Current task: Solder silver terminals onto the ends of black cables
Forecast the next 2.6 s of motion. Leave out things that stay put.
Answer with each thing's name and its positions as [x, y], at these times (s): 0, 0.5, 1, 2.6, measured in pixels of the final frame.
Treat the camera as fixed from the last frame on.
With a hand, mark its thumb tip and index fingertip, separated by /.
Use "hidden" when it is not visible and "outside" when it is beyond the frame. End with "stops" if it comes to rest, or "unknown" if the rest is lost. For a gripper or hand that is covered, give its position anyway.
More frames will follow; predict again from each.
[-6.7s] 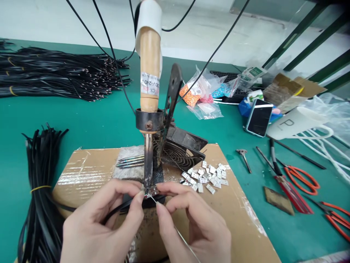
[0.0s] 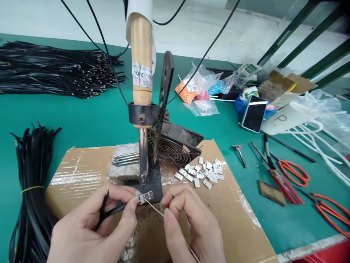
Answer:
solder wire: [183, 240] [179, 225] [180, 227] [176, 224]
right hand: [168, 208]/[172, 232] [164, 206]/[167, 219] [163, 207]/[166, 220] [160, 197]/[159, 215]

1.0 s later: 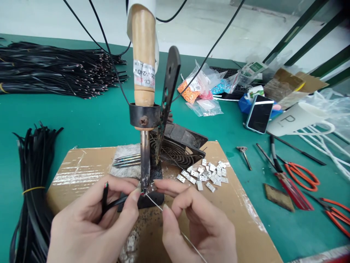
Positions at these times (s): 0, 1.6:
left hand: [132, 192]/[130, 196] [136, 196]/[135, 202]
right hand: [165, 212]/[169, 226] [162, 202]/[162, 222]

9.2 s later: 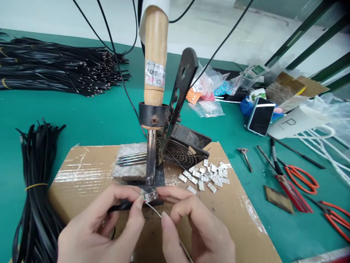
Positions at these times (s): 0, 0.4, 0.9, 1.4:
solder wire: [176, 236] [179, 228] stops
small silver terminal: [151, 196] [152, 188] stops
right hand: [169, 213]/[172, 230] [167, 206]/[168, 223] [167, 204]/[167, 223] [166, 202]/[165, 219]

